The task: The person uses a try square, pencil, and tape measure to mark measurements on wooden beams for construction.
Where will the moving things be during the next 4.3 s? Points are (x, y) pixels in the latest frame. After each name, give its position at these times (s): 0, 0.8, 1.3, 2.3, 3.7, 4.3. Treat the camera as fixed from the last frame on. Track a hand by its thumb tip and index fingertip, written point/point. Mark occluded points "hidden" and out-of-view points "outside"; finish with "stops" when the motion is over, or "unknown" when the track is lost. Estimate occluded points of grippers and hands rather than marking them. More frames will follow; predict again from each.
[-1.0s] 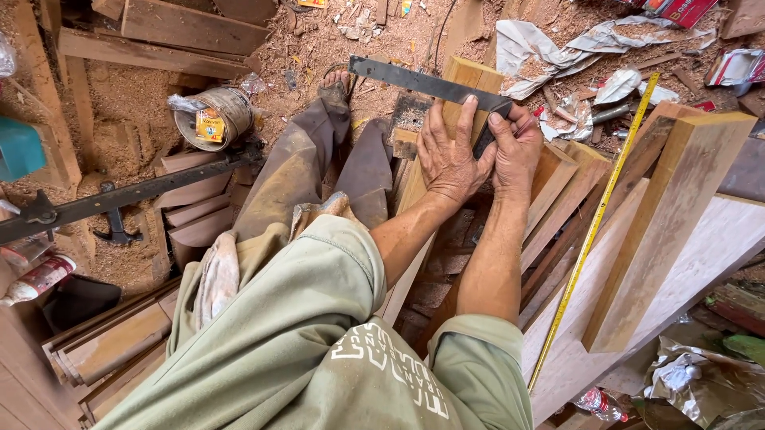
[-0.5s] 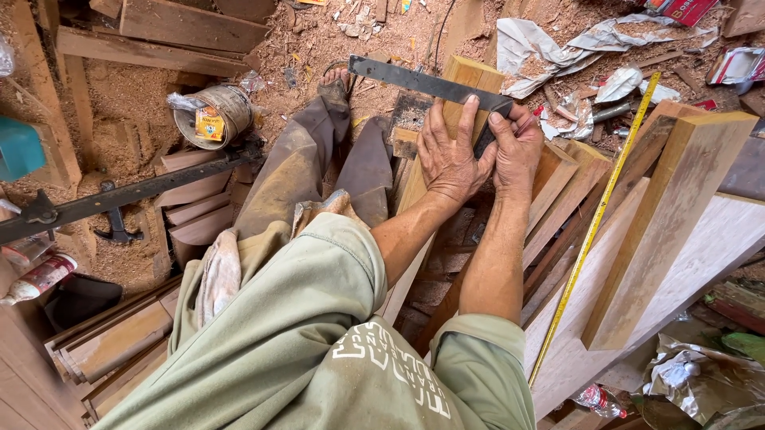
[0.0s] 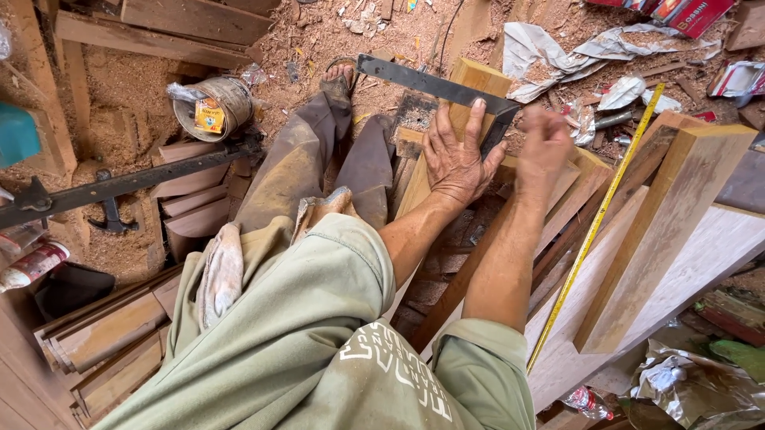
red pencil: (530, 114) (518, 94) (525, 93) (541, 97) (519, 100) (527, 104)
right hand: (534, 109)/(531, 114) (492, 77)/(491, 85) (497, 80)/(497, 88) (530, 99)/(529, 101) (497, 84)/(494, 89) (503, 86)/(504, 90)

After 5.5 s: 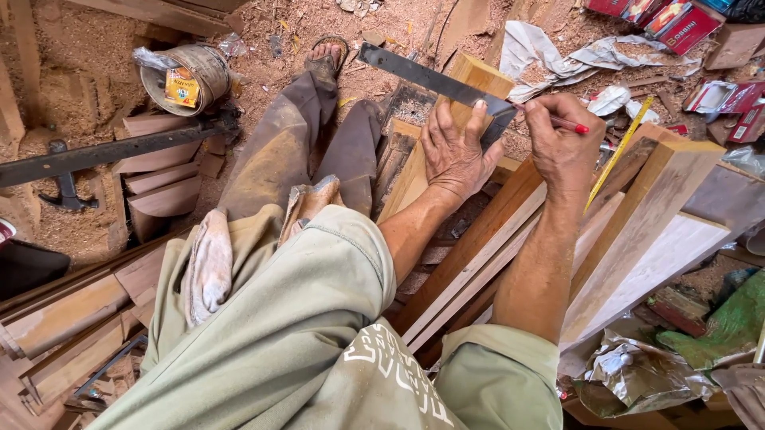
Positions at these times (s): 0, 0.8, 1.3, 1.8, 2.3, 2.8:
black metal try square: (448, 86) (441, 84) (443, 86) (444, 87) (451, 91) (500, 199)
red pencil: (550, 118) (513, 111) (534, 118) (536, 122) (526, 122) (475, 263)
left hand: (505, 139)/(481, 105) (503, 136)/(479, 104) (502, 137)/(478, 104) (501, 139)/(477, 106) (501, 144)/(481, 110) (338, 132)/(340, 96)
right hand: (532, 101)/(529, 105) (494, 89)/(494, 89) (508, 95)/(506, 100) (512, 99)/(509, 103) (511, 119)/(504, 121) (493, 245)/(487, 241)

